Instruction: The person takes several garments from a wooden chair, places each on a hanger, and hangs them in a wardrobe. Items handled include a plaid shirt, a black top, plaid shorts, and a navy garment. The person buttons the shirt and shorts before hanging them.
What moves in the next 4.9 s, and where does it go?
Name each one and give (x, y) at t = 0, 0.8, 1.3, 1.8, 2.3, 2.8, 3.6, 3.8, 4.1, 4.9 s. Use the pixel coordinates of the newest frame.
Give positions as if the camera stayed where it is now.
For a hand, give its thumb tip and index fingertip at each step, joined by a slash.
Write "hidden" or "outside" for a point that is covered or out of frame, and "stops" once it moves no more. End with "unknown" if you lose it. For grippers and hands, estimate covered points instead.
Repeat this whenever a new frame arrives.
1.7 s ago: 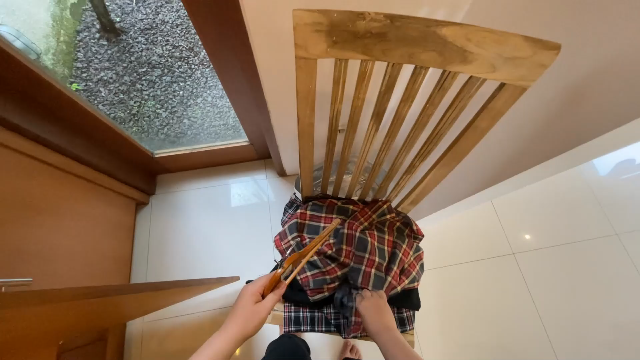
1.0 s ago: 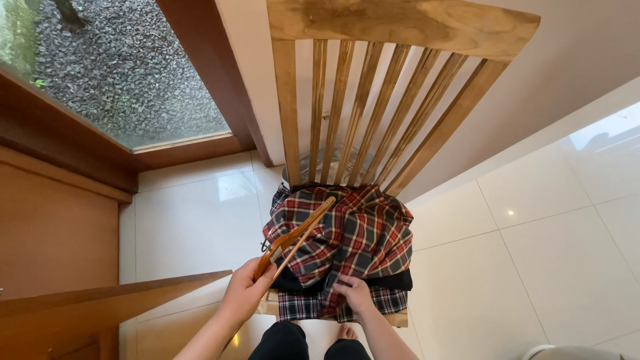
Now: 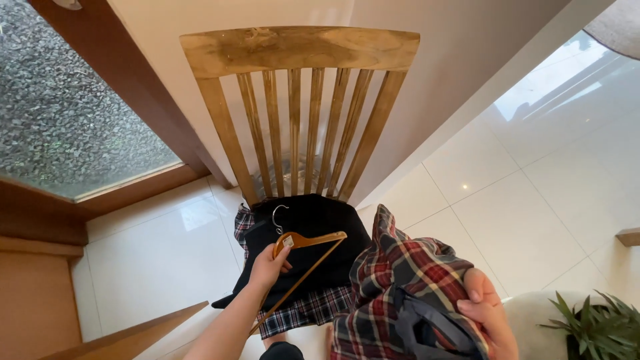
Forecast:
red plaid shorts: (410, 295) (367, 289) outside outside outside outside outside outside outside outside
left hand: (287, 247)/(288, 250) (349, 307)/(336, 288) outside outside outside outside outside outside outside outside
right hand: (462, 305)/(473, 300) (424, 279)/(435, 269) (442, 359)/(450, 354) outside outside outside outside outside outside outside

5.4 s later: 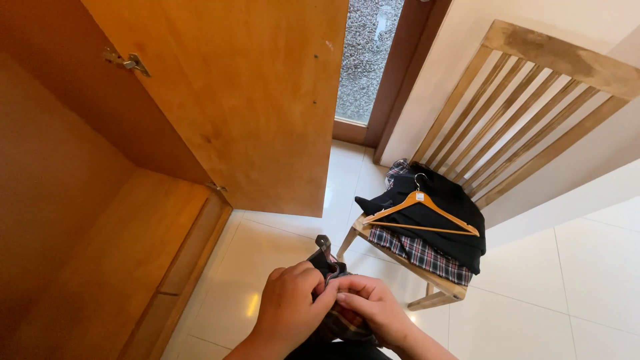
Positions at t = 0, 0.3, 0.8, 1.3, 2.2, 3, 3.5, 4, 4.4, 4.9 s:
red plaid shorts: (338, 300) (360, 277) (388, 259) (363, 278) (377, 281) (372, 289) (377, 284) (372, 292) (374, 276) (382, 289)
left hand: (333, 282)/(315, 296) (354, 262)/(348, 272) (367, 252)/(368, 260) (350, 272)/(349, 275) (351, 290)/(338, 299) (365, 288)/(344, 293) (366, 272)/(360, 289) (369, 288)/(370, 303) (362, 296)/(359, 303) (368, 275)/(366, 278)
right hand: (339, 295)/(327, 289) (361, 266)/(359, 267) (384, 251)/(385, 246) (374, 270)/(370, 273) (413, 232)/(414, 238) (380, 276)/(367, 275) (382, 273)/(380, 272) (384, 261)/(377, 261) (401, 248)/(398, 247) (396, 272)/(401, 278)

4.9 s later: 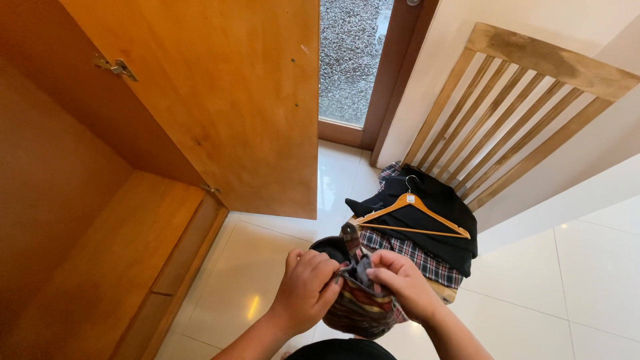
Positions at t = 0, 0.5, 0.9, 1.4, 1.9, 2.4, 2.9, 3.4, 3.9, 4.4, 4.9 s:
red plaid shorts: (353, 290) (340, 295) (336, 287) (350, 296) (341, 292) (328, 298) (319, 292) (302, 285) (327, 292) stops
left hand: (337, 276)/(337, 279) (335, 285)/(335, 283) (334, 280)/(331, 280) (335, 289)/(330, 291) (323, 278)/(322, 283) (312, 261)/(304, 276) (325, 258)/(304, 273) (299, 231)/(278, 247) (328, 286)/(314, 271) (318, 279)/(319, 292) (315, 284)/(320, 293)
right hand: (368, 274)/(373, 279) (346, 292)/(357, 299) (334, 274)/(336, 274) (359, 259)/(362, 259) (352, 254)/(356, 253) (346, 267)/(341, 264) (321, 285)/(314, 269) (302, 296)/(316, 281) (320, 275)/(325, 271) (326, 283)/(323, 266) (322, 288)/(319, 277)

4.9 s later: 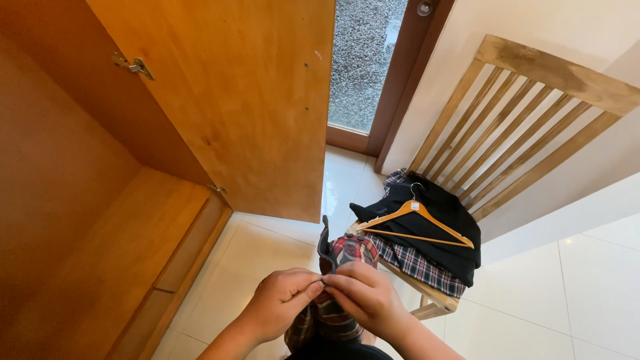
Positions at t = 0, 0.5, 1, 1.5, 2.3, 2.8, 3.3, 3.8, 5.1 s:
red plaid shorts: (333, 293) (340, 290) (357, 269) (349, 275) (340, 267) (345, 278) (336, 294) (345, 292) (335, 286)
left hand: (322, 285)/(326, 294) (337, 285)/(326, 293) (358, 281)/(338, 276) (358, 261)/(344, 269) (317, 291)/(312, 281) (335, 243)/(342, 244) (341, 271)/(340, 269) (343, 275)/(345, 274) (344, 284)/(339, 283)
right hand: (329, 289)/(326, 277) (339, 279)/(336, 278) (362, 256)/(361, 261) (361, 247)/(361, 252) (367, 229)/(364, 232) (362, 269)/(358, 246) (356, 275)/(355, 266) (357, 277)/(353, 270) (353, 284)/(349, 283)

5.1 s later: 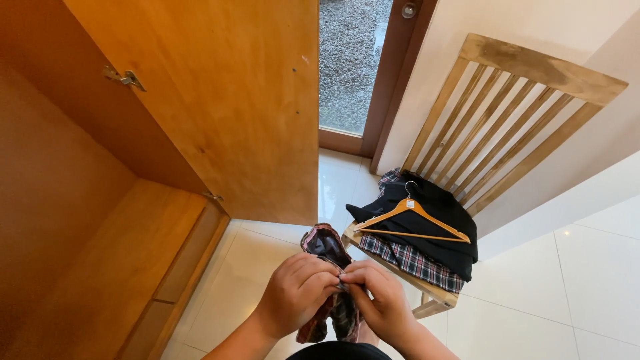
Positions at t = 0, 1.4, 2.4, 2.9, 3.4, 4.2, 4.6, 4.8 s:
red plaid shorts: (330, 285) (327, 298) (344, 264) (391, 246) (426, 233) (350, 201) (343, 203) (352, 203)
left hand: (339, 282)/(334, 282) (336, 271)/(337, 277) (356, 242)/(351, 252) (401, 227)/(395, 230) (373, 230)/(358, 223) (322, 165)/(311, 166) (293, 172)/(300, 137) (309, 173)/(313, 168)
right hand: (348, 282)/(344, 281) (340, 275)/(341, 275) (357, 254)/(358, 247) (404, 244)/(419, 239) (467, 227)/(477, 226) (418, 234)/(432, 233) (420, 210)/(434, 193) (422, 213)/(422, 203)

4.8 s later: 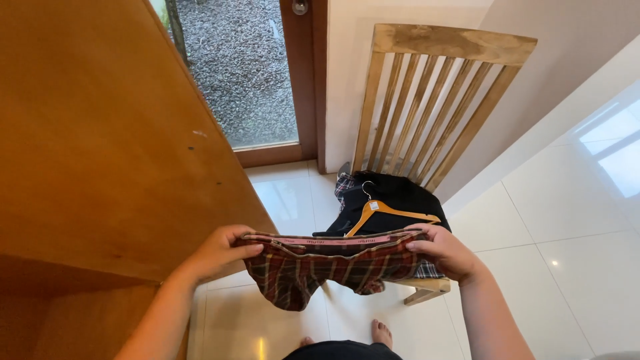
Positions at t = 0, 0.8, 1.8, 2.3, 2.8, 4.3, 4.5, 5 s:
wooden hanger: (378, 217) (378, 217) (378, 217) (353, 185) (341, 180) outside outside outside
red plaid shorts: (325, 264) (426, 192) (421, 225) (426, 210) (382, 235) outside outside outside
left hand: (264, 250)/(266, 239) (415, 199)/(419, 196) (357, 239)/(347, 244) (329, 219)/(320, 226) (317, 249)/(307, 258) outside outside outside
right hand: (403, 246)/(396, 230) (435, 203)/(444, 188) (454, 227)/(441, 220) (472, 197)/(450, 196) (384, 190)/(369, 187) outside outside outside

